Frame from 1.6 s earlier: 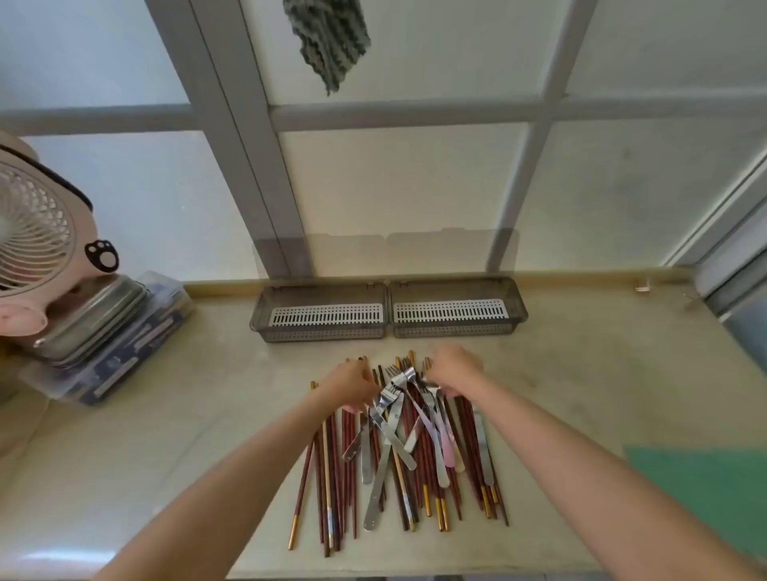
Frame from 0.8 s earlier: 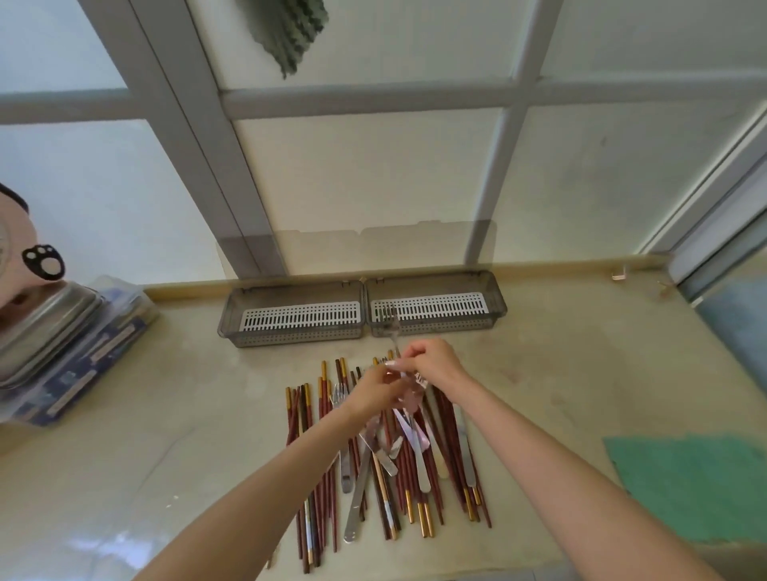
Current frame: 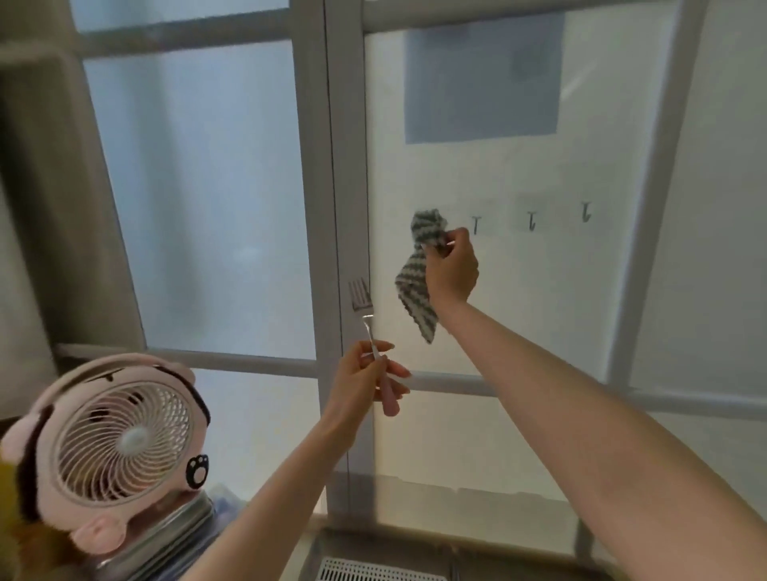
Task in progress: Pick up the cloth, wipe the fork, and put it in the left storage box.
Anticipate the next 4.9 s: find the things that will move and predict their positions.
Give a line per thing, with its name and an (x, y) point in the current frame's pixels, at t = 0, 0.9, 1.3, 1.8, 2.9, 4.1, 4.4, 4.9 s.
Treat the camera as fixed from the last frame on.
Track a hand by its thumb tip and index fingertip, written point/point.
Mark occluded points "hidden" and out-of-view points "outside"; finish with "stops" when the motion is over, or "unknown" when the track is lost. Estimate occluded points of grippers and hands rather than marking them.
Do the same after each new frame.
gray and white striped cloth: (418, 273) (496, 574) outside outside outside outside outside outside
pink-handled fork: (375, 350) (445, 530) (470, 575) outside outside outside outside outside
left hand: (382, 354)/(394, 350) (437, 553)/(451, 575) outside outside outside outside outside outside
right hand: (432, 242)/(441, 244) (477, 515)/(474, 508) outside/(513, 575) outside outside outside outside outside

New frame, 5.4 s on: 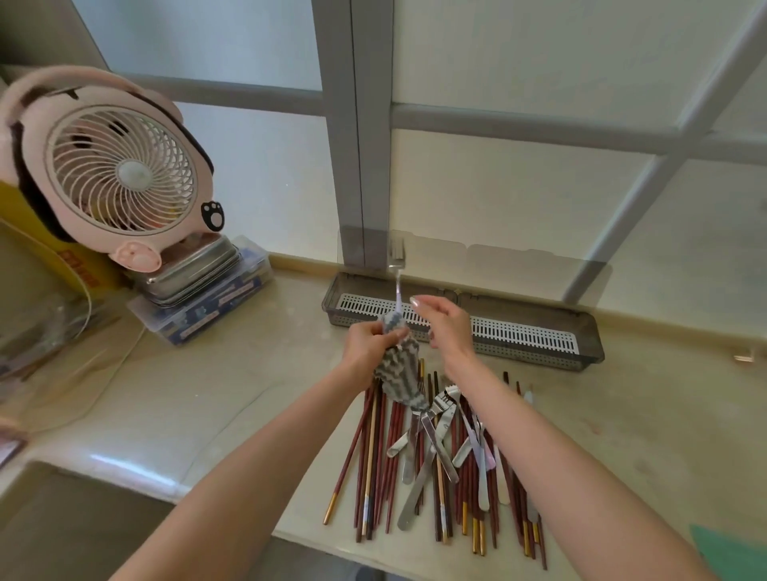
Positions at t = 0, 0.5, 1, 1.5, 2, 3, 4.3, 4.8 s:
gray and white striped cloth: (400, 362) (367, 354) (361, 355) (367, 367) (377, 379) (361, 317) (399, 328) (389, 369)
pink-handled fork: (398, 294) (406, 305) (396, 320) hidden hidden hidden hidden hidden
all-steel fork: (411, 443) (411, 443) (411, 443) (411, 443) (411, 443) (417, 359) (377, 301) (379, 307)
left hand: (406, 329)/(403, 332) (372, 331)/(368, 329) (357, 333)/(360, 332) (355, 352)/(364, 352) (363, 379)/(375, 359) (360, 301)/(361, 308) (399, 318)/(405, 322) (390, 339)/(384, 342)
right hand: (409, 304)/(411, 303) (418, 305)/(419, 299) (393, 317)/(403, 327) (411, 425)/(434, 435) (428, 424)/(432, 429) (418, 361)/(416, 364) (405, 339)/(417, 337) (388, 340)/(403, 352)

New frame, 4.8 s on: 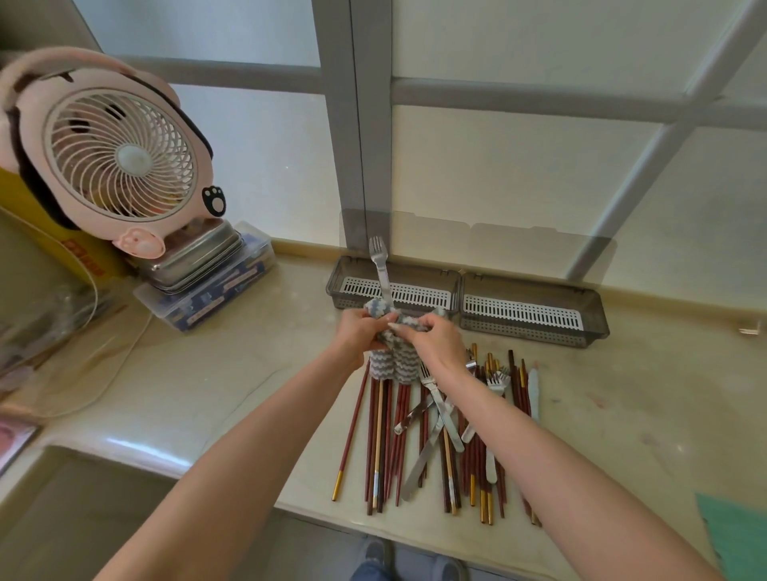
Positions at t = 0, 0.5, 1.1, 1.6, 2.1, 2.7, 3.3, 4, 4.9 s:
gray and white striped cloth: (395, 347) (382, 336) (373, 341) (378, 343) (391, 347) (412, 326) (380, 324) (408, 325) (414, 308)
all-steel fork: (385, 285) (427, 260) (406, 300) (390, 308) (390, 308) hidden hidden hidden hidden
all-steel fork: (443, 412) (443, 412) (443, 412) (442, 405) (449, 353) (431, 376) (437, 350) (421, 321) (413, 268)
left hand: (396, 318)/(390, 322) (392, 314)/(382, 313) (360, 330)/(367, 320) (356, 343)/(369, 330) (379, 345)/(389, 336) (405, 323)/(406, 315) (362, 293)/(354, 290) (406, 319)/(415, 312) (410, 294)/(420, 297)
right hand: (394, 319)/(410, 331) (420, 272)/(415, 277) (407, 302)/(421, 307) (450, 399)/(448, 399) (445, 355)/(446, 360) (420, 360)/(420, 361) (439, 356)/(434, 356) (425, 330)/(422, 333) (412, 332)/(421, 322)

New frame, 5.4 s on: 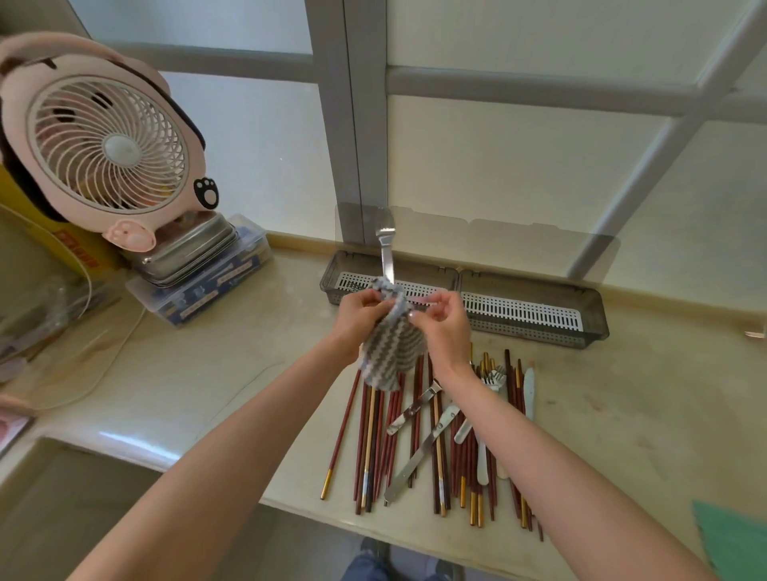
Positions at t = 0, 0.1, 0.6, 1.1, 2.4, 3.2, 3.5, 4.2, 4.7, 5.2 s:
gray and white striped cloth: (391, 335) (392, 353) (382, 339) (361, 346) (384, 332) (363, 336) (359, 320) (395, 314) (384, 322) (382, 357)
all-steel fork: (388, 271) (404, 265) (416, 264) (396, 298) hidden hidden hidden hidden hidden hidden
all-steel fork: (415, 409) (415, 409) (415, 409) (415, 409) (432, 301) (386, 327) (381, 321) (382, 304) (386, 301) (377, 291)
left hand: (394, 299)/(398, 306) (404, 307)/(402, 311) (386, 309)/(383, 313) (358, 318)/(358, 319) (361, 305)/(387, 320) (365, 301)/(363, 309) (364, 284)/(358, 293) (381, 291)/(385, 297) (382, 294)/(387, 297) (393, 325)/(390, 329)
right hand: (409, 312)/(419, 304) (414, 297)/(413, 292) (427, 267)/(421, 267) (402, 295)/(410, 297) (451, 304)/(439, 290) (402, 343)/(397, 336) (395, 335)/(390, 332) (396, 332)/(391, 324) (405, 331)/(411, 320) (409, 329)/(409, 310)

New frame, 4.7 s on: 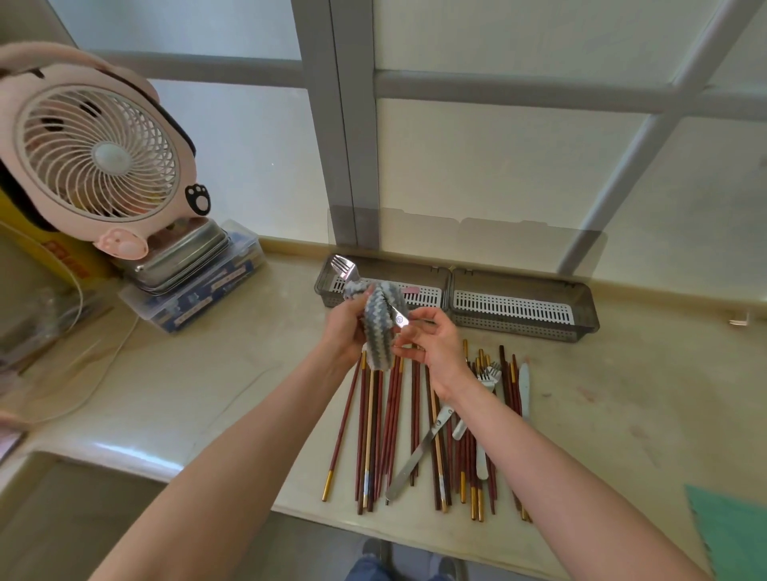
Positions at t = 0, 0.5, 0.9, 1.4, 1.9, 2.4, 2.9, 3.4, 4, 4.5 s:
gray and white striped cloth: (380, 321) (379, 356) (388, 351) (368, 361) (390, 356) (395, 369) (392, 344) (391, 347) (364, 312) (398, 352)
all-steel fork: (381, 301) (372, 291) (394, 263) (384, 289) hidden hidden hidden hidden hidden hidden
lavender-handled fork: (466, 406) (466, 406) (466, 406) (466, 406) (466, 406) (454, 394) (410, 358) (407, 371) (398, 371) (399, 330)
left hand: (377, 294)/(382, 297) (388, 324)/(386, 328) (390, 311)/(384, 316) (365, 336)/(363, 333) (398, 332)/(397, 329) (389, 340)/(398, 347) (370, 316)/(397, 323) (403, 335)/(401, 333) (363, 284)/(355, 283) (392, 310)/(403, 322)
right hand: (401, 329)/(406, 319) (405, 327)/(404, 309) (389, 271)/(386, 277) (403, 284)/(406, 266) (460, 371)/(467, 373) (453, 390)/(460, 390) (412, 357)/(415, 361) (396, 363)/(395, 364) (390, 371)/(395, 376) (396, 331)/(395, 338)

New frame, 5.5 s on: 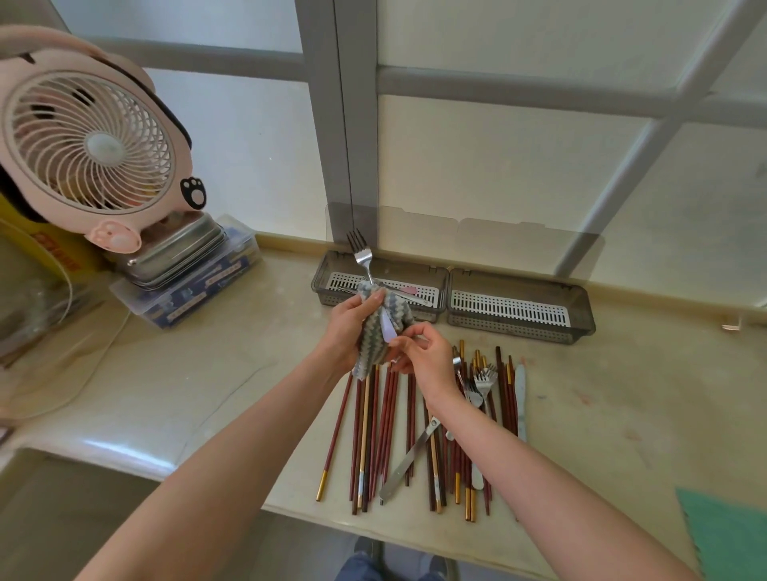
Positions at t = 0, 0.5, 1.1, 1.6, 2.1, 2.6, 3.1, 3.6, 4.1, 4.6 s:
gray and white striped cloth: (379, 326) (395, 342) (393, 364) (376, 363) (410, 346) (416, 362) (421, 351) (412, 341) (397, 330) (416, 348)
lavender-handled fork: (375, 291) (380, 277) (405, 291) (395, 285) (400, 291) (400, 291) (400, 291) hidden hidden hidden
pink-handled fork: (469, 399) (469, 399) (469, 399) (469, 399) (469, 399) (462, 395) (452, 351) (426, 353) (420, 353) (429, 335)
left hand: (386, 295)/(392, 302) (404, 321)/(407, 319) (404, 343)/(389, 334) (378, 326)/(371, 330) (395, 322)/(398, 312) (411, 330)/(409, 340) (398, 325)/(415, 318) (424, 322)/(424, 320) (396, 293)/(387, 293) (413, 306)/(430, 328)
right hand: (394, 339)/(400, 342) (402, 329)/(413, 339) (400, 298)/(395, 300) (401, 281)/(393, 263) (462, 374)/(473, 373) (460, 379)/(462, 379) (446, 331)/(449, 334) (419, 338)/(420, 343) (405, 346)/(406, 347) (420, 319)/(416, 320)

